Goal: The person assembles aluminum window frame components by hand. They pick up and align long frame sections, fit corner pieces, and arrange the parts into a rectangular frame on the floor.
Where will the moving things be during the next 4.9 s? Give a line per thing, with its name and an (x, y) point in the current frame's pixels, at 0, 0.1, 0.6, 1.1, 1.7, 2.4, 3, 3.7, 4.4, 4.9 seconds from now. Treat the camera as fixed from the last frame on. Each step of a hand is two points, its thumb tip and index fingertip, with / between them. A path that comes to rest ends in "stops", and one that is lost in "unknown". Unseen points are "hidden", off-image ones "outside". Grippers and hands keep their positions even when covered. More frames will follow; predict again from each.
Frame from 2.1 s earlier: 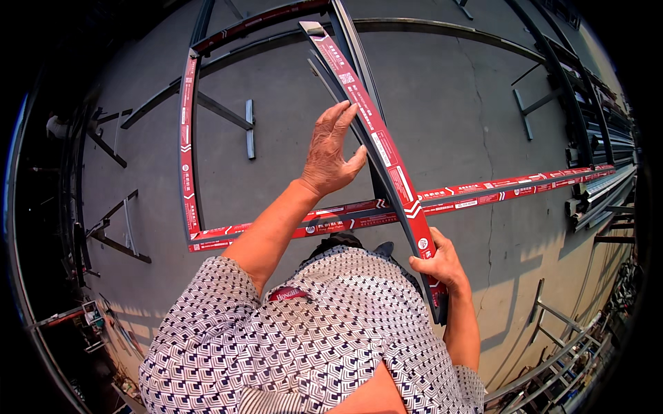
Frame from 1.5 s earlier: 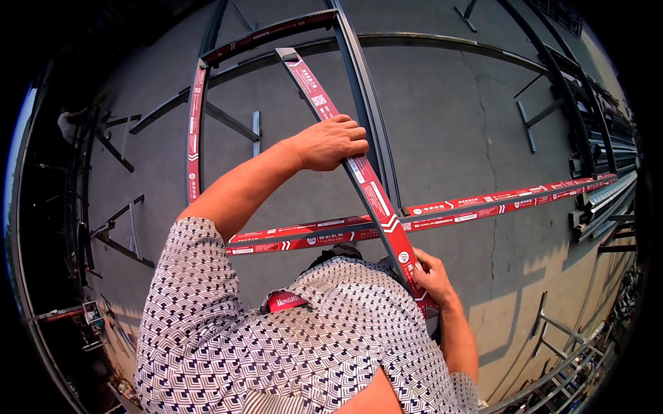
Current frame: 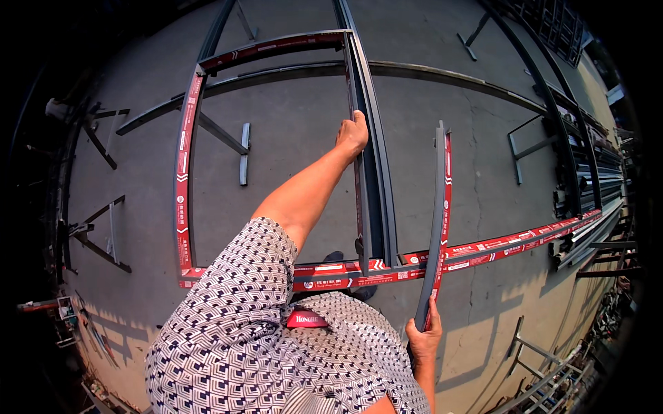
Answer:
grey aluminum strip with red film: (358, 155) (358, 156) (366, 166) (362, 172) (363, 163) (367, 149) (350, 156) (351, 80) (351, 80) hidden
grey aluminum strip with red film: (443, 223) (441, 223) (438, 241) (437, 251) (439, 234) (437, 219) (460, 228) (533, 246) (565, 234) (584, 237)
grey aluminum strip with red film: hidden hidden hidden hidden hidden hidden (448, 227) (531, 244) (562, 232) (571, 230)
left hand: (356, 109)/(355, 131) (359, 109)/(356, 130) (371, 112)/(359, 128) (370, 110)/(361, 123) (376, 120)/(346, 121) (382, 130)/(349, 119) (387, 131)/(357, 114) (532, 275)/(524, 273) (563, 253)/(558, 254) (574, 240)/(570, 242)
right hand: (412, 321)/(432, 296) (410, 322)/(430, 297) (410, 323)/(429, 296) (408, 324)/(428, 298) (413, 321)/(432, 294) (413, 316)/(432, 287) (437, 315)/(456, 287) (499, 317)/(521, 299) (552, 282)/(559, 276) (573, 271)/(576, 266)

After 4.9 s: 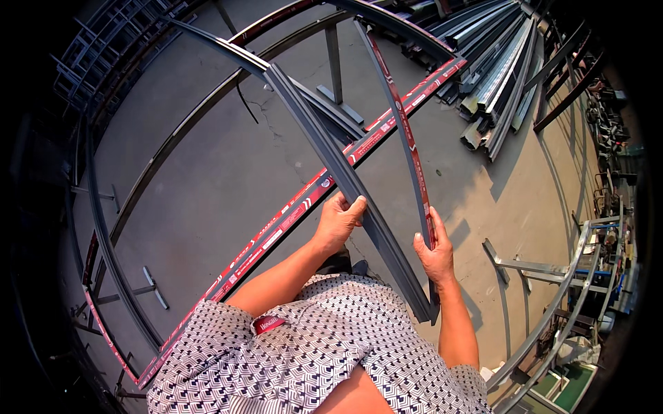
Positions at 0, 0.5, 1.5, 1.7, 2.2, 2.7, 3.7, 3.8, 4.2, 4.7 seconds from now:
grey aluminum strip with red film: (411, 155) (405, 89) (308, 85) (302, 87) (303, 95) (310, 96) (311, 101) (309, 100) (298, 79) (298, 79)
grey aluminum strip with red film: (347, 186) (314, 129) (290, 228) (286, 248) (282, 255) (279, 249) (278, 237) (276, 232) (270, 191) (274, 100)
left hand: (365, 197)/(365, 201) (320, 126)/(321, 129) (258, 239)/(255, 243) (255, 266)/(252, 267) (235, 284)/(235, 279) (225, 268)/(223, 266) (221, 250)/(221, 249) (220, 246)/(220, 246) (224, 198)/(225, 201) (282, 96)/(284, 98)
right hand: (415, 234)/(433, 208) (426, 151)/(434, 134) (312, 97)/(312, 96) (306, 99)/(306, 98) (299, 99)/(302, 99) (302, 96)/(301, 96) (301, 97)/(303, 99) (301, 98)/(303, 98) (323, 77)/(323, 82) (380, 111)/(383, 109)

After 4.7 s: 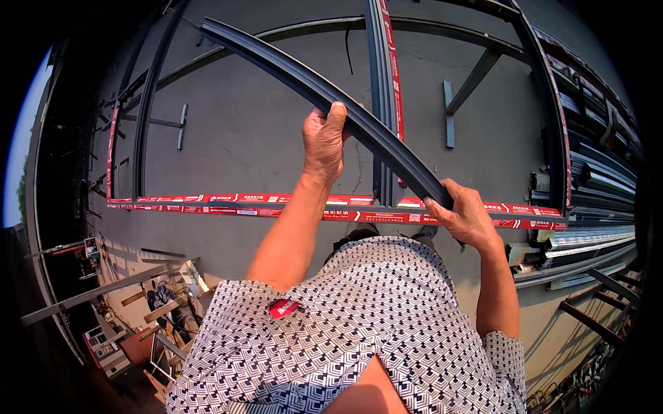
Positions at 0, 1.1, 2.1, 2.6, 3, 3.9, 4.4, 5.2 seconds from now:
grey aluminum strip with red film: (331, 100) (555, 147) (528, 120) (535, 123) (537, 126) (536, 145) (531, 151) (533, 115)
left hand: (342, 102)/(347, 104) (485, 162)/(464, 158) (537, 107)/(521, 120) (544, 115)/(526, 125) (545, 120)/(529, 130) (544, 118)/(526, 125) (542, 117)/(522, 120) (542, 107)/(524, 117)
right hand: (426, 201)/(438, 196) (594, 193)/(613, 184) (563, 205)/(567, 197) (557, 212)/(558, 205) (554, 208)/(555, 203) (561, 205)/(559, 201) (558, 210)/(554, 207) (543, 221)/(547, 221)

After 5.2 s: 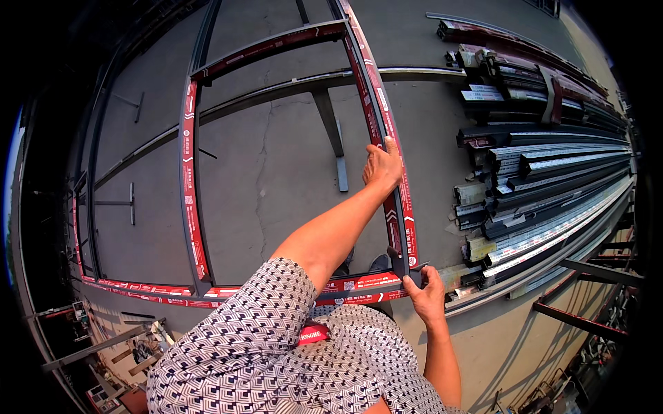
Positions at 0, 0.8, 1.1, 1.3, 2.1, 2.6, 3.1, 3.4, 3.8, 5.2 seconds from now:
grey aluminum strip with red film: (382, 150) (384, 140) (384, 139) (385, 138) (393, 178) (378, 181) (370, 179) (371, 183) (369, 140) (366, 115)
left hand: (389, 136)/(375, 154) (393, 141)/(381, 158) (395, 141)/(383, 158) (397, 141)/(385, 158) (397, 136)/(380, 150) (382, 130)/(380, 148) (372, 131)/(377, 158) (376, 139)/(362, 157) (395, 146)/(371, 167) (405, 196)/(377, 198)
right hand: (405, 279)/(419, 275) (408, 280)/(422, 281) (408, 279)/(424, 281) (411, 277)/(424, 279) (431, 279)/(430, 282) (445, 307)/(443, 311) (498, 263)/(495, 266) (484, 222)/(483, 225) (445, 129)/(444, 126) (352, 73)/(357, 73)

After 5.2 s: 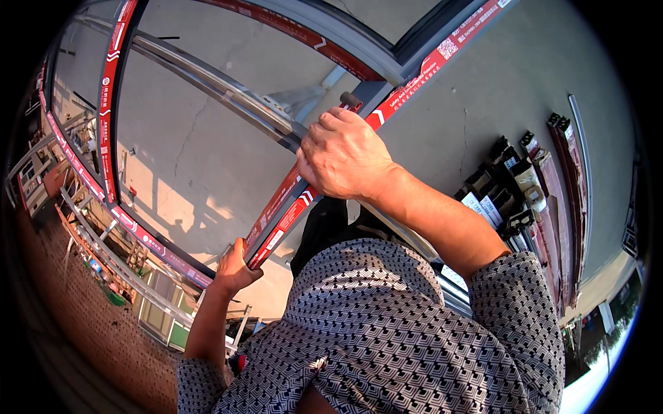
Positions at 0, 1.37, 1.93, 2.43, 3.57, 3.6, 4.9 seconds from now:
grey aluminum strip with red film: (293, 184) (275, 199) (274, 182) (254, 215) (238, 248) (238, 247) (227, 259)
left hand: (257, 270)/(244, 245) (285, 229)/(256, 227) (278, 221)/(262, 224) (278, 215)/(258, 219) (267, 231)/(260, 228) (271, 231)/(262, 229) (249, 233)/(240, 227)
right hand: (305, 155)/(322, 149) (348, 88)/(352, 77) (341, 82)/(351, 63) (164, 264)/(163, 229) (217, 266)/(236, 258) (217, 264)/(236, 258) (215, 281)/(218, 267)

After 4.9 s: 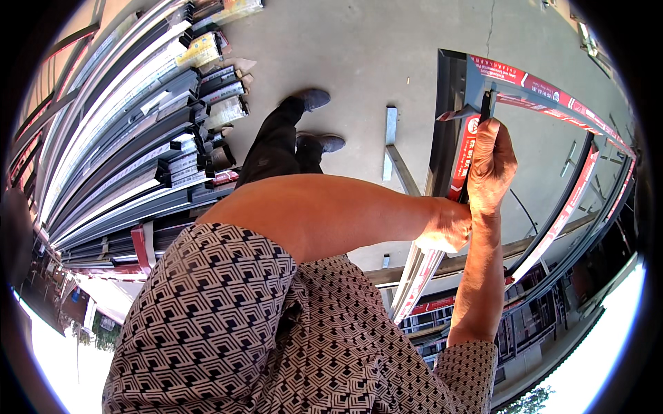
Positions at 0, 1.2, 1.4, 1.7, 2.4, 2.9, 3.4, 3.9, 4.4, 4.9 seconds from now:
grey aluminum strip with red film: (461, 207) (460, 207) (467, 203) (496, 224) (507, 237) (494, 226) (491, 221) (469, 207) (455, 204) (446, 201)
left hand: (437, 230)/(446, 225) (437, 231)/(449, 226) (447, 243)/(459, 240) (466, 212)/(484, 214) (483, 82)/(486, 81) (507, 68)/(496, 64) (530, 77)/(523, 69) (560, 46)/(547, 44) (457, 158)/(485, 160) (438, 191)/(479, 173)
right hand: (487, 123)/(476, 127) (490, 123)/(470, 123) (489, 119)/(472, 121) (545, 144)/(513, 140) (560, 157)/(528, 153) (534, 148)/(505, 129) (529, 142)/(497, 125) (498, 118)/(474, 116) (475, 118)/(466, 117) (447, 166)/(454, 147)

